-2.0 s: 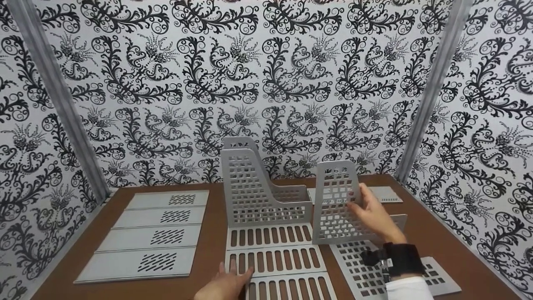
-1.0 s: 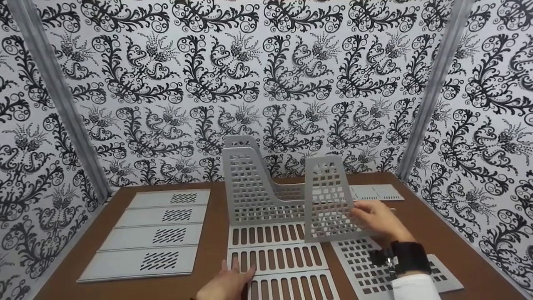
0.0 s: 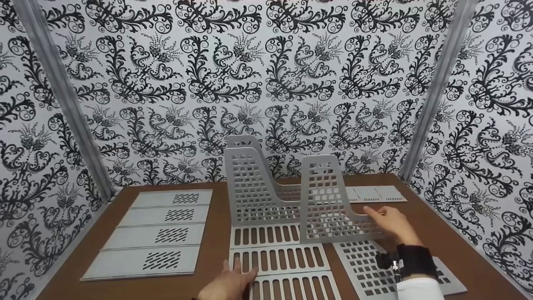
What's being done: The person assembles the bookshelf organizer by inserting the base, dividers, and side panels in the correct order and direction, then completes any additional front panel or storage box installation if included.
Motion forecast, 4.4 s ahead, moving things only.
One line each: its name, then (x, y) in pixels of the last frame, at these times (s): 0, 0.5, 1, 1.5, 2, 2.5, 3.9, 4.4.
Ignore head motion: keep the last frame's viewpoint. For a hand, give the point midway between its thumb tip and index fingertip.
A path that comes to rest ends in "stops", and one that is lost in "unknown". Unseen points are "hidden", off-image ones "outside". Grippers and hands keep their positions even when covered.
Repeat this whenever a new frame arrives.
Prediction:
gray perforated L-shaped divider: (328, 208) (294, 210) (263, 213) (259, 213) (264, 213) (257, 216) (254, 201) (254, 201)
gray perforated L-shaped divider: (371, 273) (371, 273) (371, 273) (371, 273) (371, 273) (371, 273) (363, 256) (357, 228)
right hand: (373, 216) (341, 220) (320, 227) (328, 253) (328, 249) (326, 250) (366, 234) (363, 203)

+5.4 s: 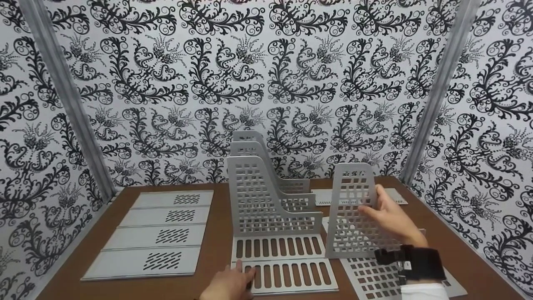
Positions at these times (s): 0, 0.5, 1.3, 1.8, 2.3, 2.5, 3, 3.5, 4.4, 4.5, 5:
gray perforated L-shaped divider: (356, 223) (337, 227) (314, 225) (285, 223) (262, 226) (262, 227) (263, 216) stops
gray perforated L-shaped divider: (372, 277) (372, 277) (372, 277) (372, 277) (372, 277) (372, 277) (364, 268) (363, 260) (360, 233) stops
gray panel with long slots: (278, 250) (278, 250) (278, 250) (278, 250) (278, 250) (278, 250) (278, 250) (288, 268) (280, 260) stops
right hand: (362, 202) (342, 221) (360, 242) (340, 247) (313, 247) (328, 239) (363, 249) (364, 245) (362, 215) (362, 215) (364, 223)

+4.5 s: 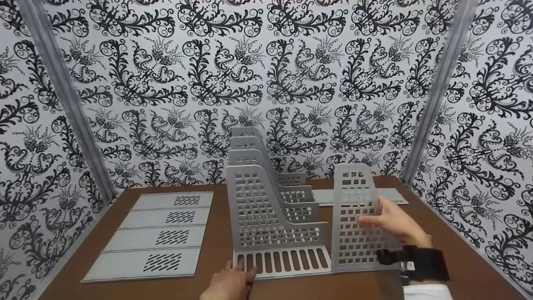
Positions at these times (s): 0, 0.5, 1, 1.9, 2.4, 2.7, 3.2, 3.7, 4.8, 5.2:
gray perforated L-shaped divider: (254, 159) (254, 159) (254, 159) (254, 159) (254, 159) (254, 159) (254, 159) (254, 159) (267, 180) (266, 191)
gray perforated L-shaped divider: (260, 216) (260, 216) (260, 216) (260, 216) (260, 216) (260, 216) (260, 216) (260, 216) (258, 196) (266, 218)
gray perforated L-shaped divider: (360, 233) (364, 235) (323, 242) (288, 241) (264, 243) (261, 244) (259, 245) (259, 245) (268, 259) (269, 265)
gray panel with long slots: (281, 261) (281, 261) (281, 261) (281, 261) hidden hidden hidden hidden hidden (333, 239)
gray perforated L-shaped divider: (247, 144) (247, 144) (247, 144) (247, 144) (247, 144) (247, 144) (247, 144) (247, 144) (253, 150) (261, 169)
gray perforated L-shaped divider: (246, 132) (246, 132) (246, 132) (246, 132) (246, 132) (246, 132) (246, 132) (246, 132) (254, 135) (259, 154)
left hand: (257, 283) (257, 284) (254, 286) (240, 288) (237, 291) (238, 288) (233, 284) (229, 288) (249, 285) unknown
right hand: (362, 215) (364, 223) (327, 239) (340, 262) (322, 265) (316, 267) (313, 267) (324, 241) (338, 240) (349, 222)

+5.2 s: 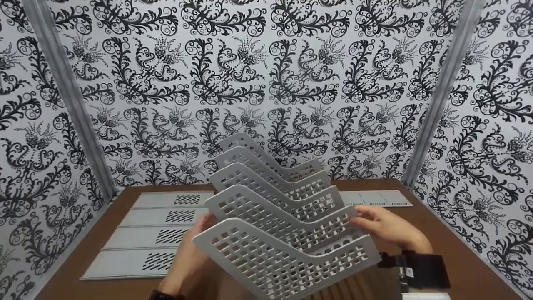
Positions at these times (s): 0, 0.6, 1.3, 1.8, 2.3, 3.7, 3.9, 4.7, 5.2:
gray perforated L-shaped divider: (266, 192) (281, 204) (294, 228) (296, 229) (292, 229) (343, 220) (343, 219) (340, 214) (340, 214)
gray perforated L-shaped divider: (266, 219) (281, 235) (299, 260) (300, 262) (300, 261) (358, 249) (357, 248) (353, 244) (353, 244)
gray perforated L-shaped divider: (268, 267) (284, 281) (336, 283) (338, 282) (338, 282) (386, 278) (383, 277) (367, 272) (367, 272)
gray panel with long slots: (333, 242) (355, 197) (345, 184) (345, 185) (344, 183) (399, 178) stops
gray four-section panel with diagonal vents: (158, 230) (158, 230) (158, 230) (158, 230) (160, 231) (235, 246) stops
gray perforated L-shaped divider: (262, 170) (276, 184) (286, 205) (287, 206) (285, 207) (331, 195) stops
gray perforated L-shaped divider: (260, 154) (272, 169) (279, 185) (280, 186) (279, 187) (321, 175) stops
right hand: (350, 224) (369, 208) (362, 203) (359, 194) (332, 185) (389, 180) unknown

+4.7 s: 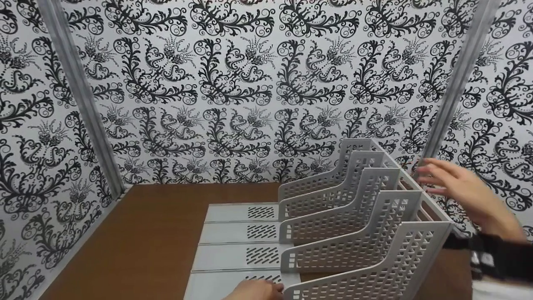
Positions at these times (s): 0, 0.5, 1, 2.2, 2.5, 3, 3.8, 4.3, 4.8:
gray perforated L-shaped divider: (350, 223) (350, 223) (350, 223) (350, 223) (350, 223) (350, 223) (345, 222) (348, 221) (360, 206)
gray perforated L-shaped divider: (393, 277) (393, 277) (392, 277) (399, 274) (400, 274) (418, 255) stops
left hand: outside (272, 295) (269, 294) (269, 296) (268, 296) (269, 295) (268, 291) (272, 295) (270, 297)
right hand: (428, 166) (358, 245) (312, 294) (325, 286) (320, 288) (314, 246) (310, 241) (310, 241) unknown

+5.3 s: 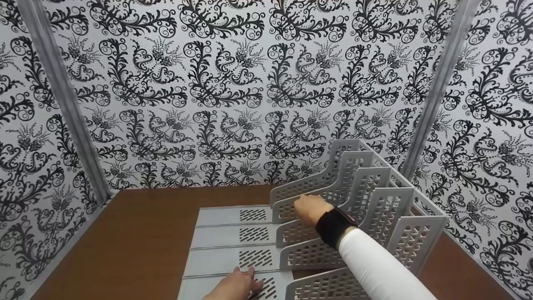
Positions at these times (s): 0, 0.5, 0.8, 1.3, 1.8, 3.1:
gray perforated L-shaped divider: (336, 196) (335, 195) (336, 196) (336, 196) (341, 188) (344, 182)

